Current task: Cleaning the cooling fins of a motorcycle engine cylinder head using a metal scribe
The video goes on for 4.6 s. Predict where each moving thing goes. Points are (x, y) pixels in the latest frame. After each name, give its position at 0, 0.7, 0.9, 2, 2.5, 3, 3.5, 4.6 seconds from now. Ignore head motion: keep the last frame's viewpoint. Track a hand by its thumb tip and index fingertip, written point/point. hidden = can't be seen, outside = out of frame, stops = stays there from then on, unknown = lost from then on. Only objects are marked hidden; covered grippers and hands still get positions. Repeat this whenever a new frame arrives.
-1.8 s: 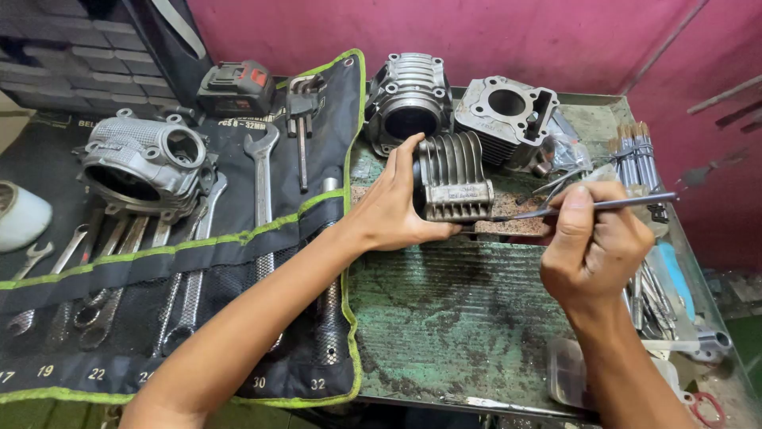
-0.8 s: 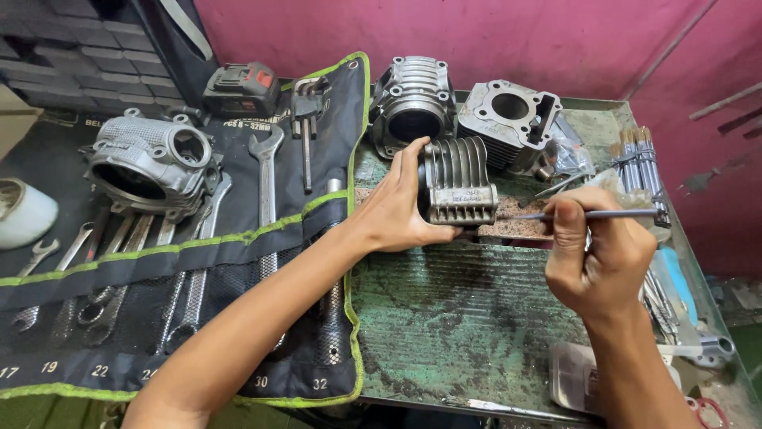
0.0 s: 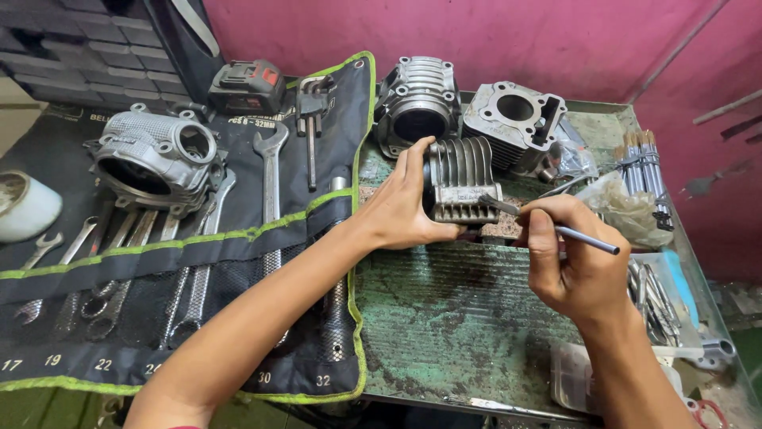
slim metal scribe: (549, 224) (547, 233) (544, 235) (551, 223) (571, 224) (557, 219) (564, 216) (549, 205)
left hand: (456, 233)/(431, 138) (459, 232)/(433, 137) (458, 232)/(433, 137) (458, 231)/(432, 136) (460, 231)/(433, 137) (458, 226)/(429, 138) (461, 218)/(423, 139) (468, 215)/(418, 144)
right hand: (537, 217)/(524, 215) (537, 224)/(521, 221) (532, 229)/(518, 218) (538, 218)/(525, 217) (567, 212)/(559, 213) (546, 210)/(537, 208) (552, 207)/(543, 206) (536, 201)/(530, 194)

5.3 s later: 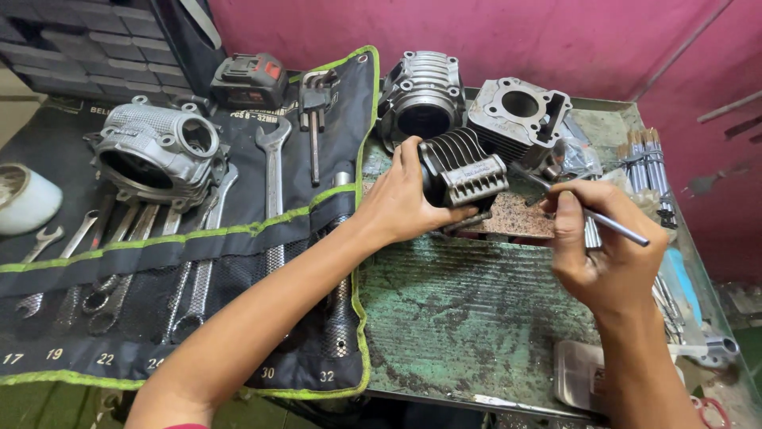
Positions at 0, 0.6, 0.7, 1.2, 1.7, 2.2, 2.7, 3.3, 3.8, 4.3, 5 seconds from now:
slim metal scribe: (580, 206) (553, 210) (546, 214) (544, 214) (555, 216) (542, 218) (549, 220) (543, 227) (540, 219) (548, 216) (555, 216)
right hand: (568, 194)/(554, 192) (538, 205)/(536, 202) (532, 212)/(530, 210) (531, 216)/(528, 206) (543, 212)/(534, 206) (532, 216)/(526, 208) (537, 216)/(527, 208) (531, 224)/(527, 219) (528, 221)/(516, 198) (533, 214)/(526, 203) (540, 212)/(529, 199)

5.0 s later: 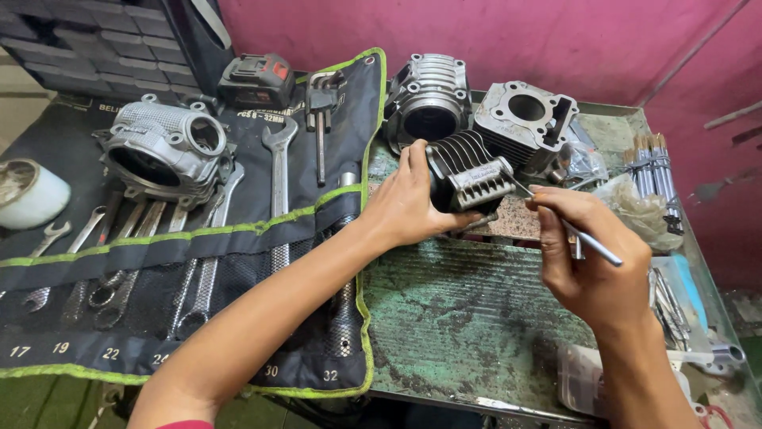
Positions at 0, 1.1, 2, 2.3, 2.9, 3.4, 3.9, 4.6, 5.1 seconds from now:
slim metal scribe: (562, 219) (547, 227) (547, 227) (545, 227) (546, 225) (562, 209) (596, 207) (595, 203) (583, 203)
right hand: (546, 215)/(536, 202) (529, 226)/(516, 206) (531, 225)/(527, 214) (531, 220)/(525, 218) (533, 219)/(522, 215) (549, 200)/(537, 196) (591, 191)/(565, 190) (591, 189)/(571, 183) (574, 195)/(562, 190)

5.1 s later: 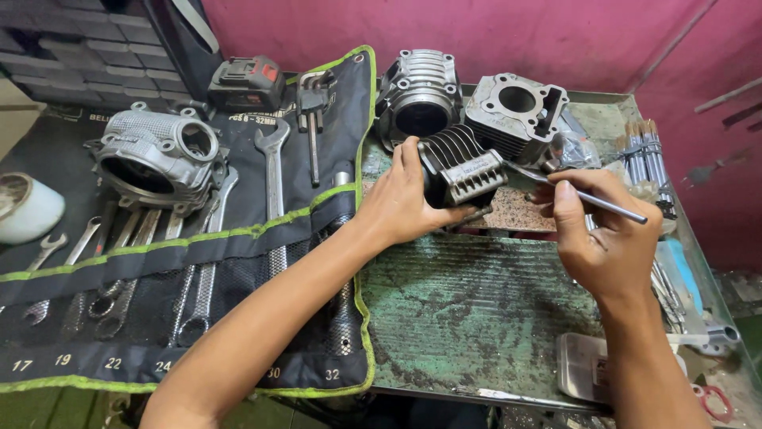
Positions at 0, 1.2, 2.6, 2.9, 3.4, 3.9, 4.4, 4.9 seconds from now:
slim metal scribe: (574, 192) (582, 192) (561, 204) (563, 201) (593, 205) (579, 197) (541, 193) (522, 203)
left hand: (474, 214)/(416, 138) (474, 214)/(415, 136) (473, 214)/(415, 138) (476, 205)/(436, 133) (460, 160)/(432, 141) (472, 189)/(454, 134) (464, 241)/(442, 136) (451, 226)/(442, 141)
right hand: (566, 184)/(554, 180) (573, 177)/(558, 175) (553, 186)/(547, 207) (552, 188)/(541, 193) (587, 186)/(570, 186) (570, 183)/(555, 181) (530, 191)/(523, 176) (508, 198)/(499, 189)

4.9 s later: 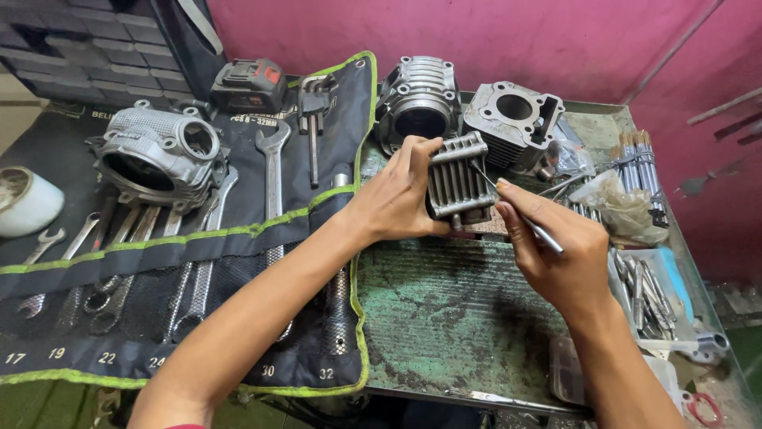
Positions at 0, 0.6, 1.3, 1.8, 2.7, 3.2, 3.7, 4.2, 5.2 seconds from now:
slim metal scribe: (517, 207) (530, 209) (507, 213) (548, 189) (511, 206) (490, 219) (508, 212) (499, 215) (511, 206)
left hand: (448, 230)/(441, 146) (452, 244)/(446, 150) (458, 237)/(447, 144) (462, 235)/(443, 143) (463, 236)/(442, 143) (454, 229)/(445, 139) (455, 233)/(447, 140) (457, 232)/(447, 138) (463, 235)/(442, 143)
right hand: (503, 202)/(495, 193) (514, 199)/(509, 204) (493, 206)/(491, 199) (532, 192)/(532, 177) (496, 201)/(502, 192) (489, 214)/(467, 197) (492, 200)/(493, 195) (495, 206)/(479, 196) (501, 206)/(495, 187)

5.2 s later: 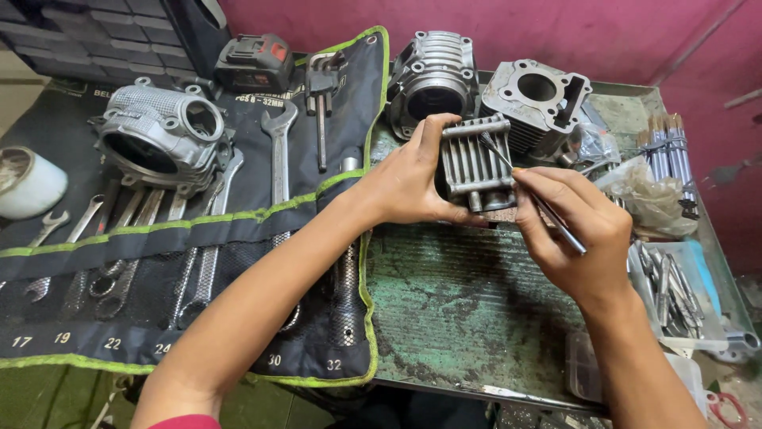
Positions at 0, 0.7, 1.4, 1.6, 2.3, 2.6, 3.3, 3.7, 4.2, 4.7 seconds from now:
slim metal scribe: (533, 194) (508, 215) (521, 200) (519, 200) (517, 204) (515, 207) (523, 205) (522, 193) (516, 200) (504, 178)
right hand: (522, 194)/(517, 173) (507, 219)/(489, 190) (505, 193)/(511, 174) (505, 189)/(505, 182) (505, 195)/(505, 183) (502, 189)/(509, 199) (503, 200)/(510, 186) (520, 201)/(513, 178) (511, 197)/(531, 231) (518, 210)/(506, 186)

